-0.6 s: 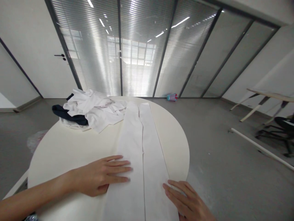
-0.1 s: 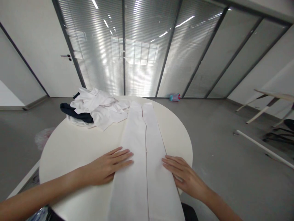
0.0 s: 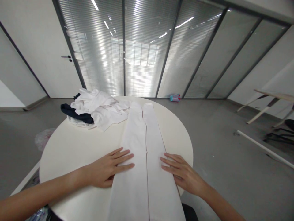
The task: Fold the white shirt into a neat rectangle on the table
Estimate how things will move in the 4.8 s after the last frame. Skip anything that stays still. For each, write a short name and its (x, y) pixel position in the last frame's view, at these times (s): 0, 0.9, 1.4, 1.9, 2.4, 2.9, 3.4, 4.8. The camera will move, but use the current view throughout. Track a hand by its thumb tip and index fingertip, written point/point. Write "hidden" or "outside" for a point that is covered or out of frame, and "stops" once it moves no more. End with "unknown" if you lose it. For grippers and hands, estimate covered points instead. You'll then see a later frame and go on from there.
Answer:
white shirt: (146, 155) (142, 135) (142, 135) (143, 135) (143, 135) (143, 135) (143, 135) (143, 141)
left hand: (119, 176)/(135, 165) (127, 143)/(128, 144) (125, 142)/(124, 128) (145, 149)/(144, 136) (144, 151)/(144, 137) (140, 149)/(139, 135) unknown
right hand: (172, 171)/(160, 166) (162, 146)/(163, 140) (165, 148)/(163, 140) (148, 142)/(150, 132) (147, 144)/(150, 133) (148, 148)/(149, 136) (161, 140)/(164, 142) (152, 112)/(153, 109)

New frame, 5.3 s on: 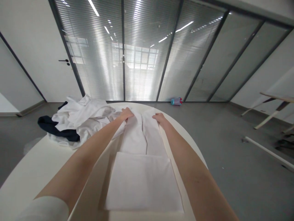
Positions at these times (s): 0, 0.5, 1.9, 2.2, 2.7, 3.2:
white shirt: (144, 158) (144, 159) (145, 167) (146, 167) (144, 168) (141, 176)
left hand: (134, 116)/(132, 112) (132, 124)/(133, 120) (127, 149)/(130, 147) (126, 150)/(129, 152) (140, 137)/(142, 129) (140, 144)/(152, 141)
right hand: (151, 112)/(152, 112) (161, 129)/(159, 126) (156, 139)/(154, 137) (141, 139)/(142, 130) (140, 140)/(143, 131) outside/(136, 203)

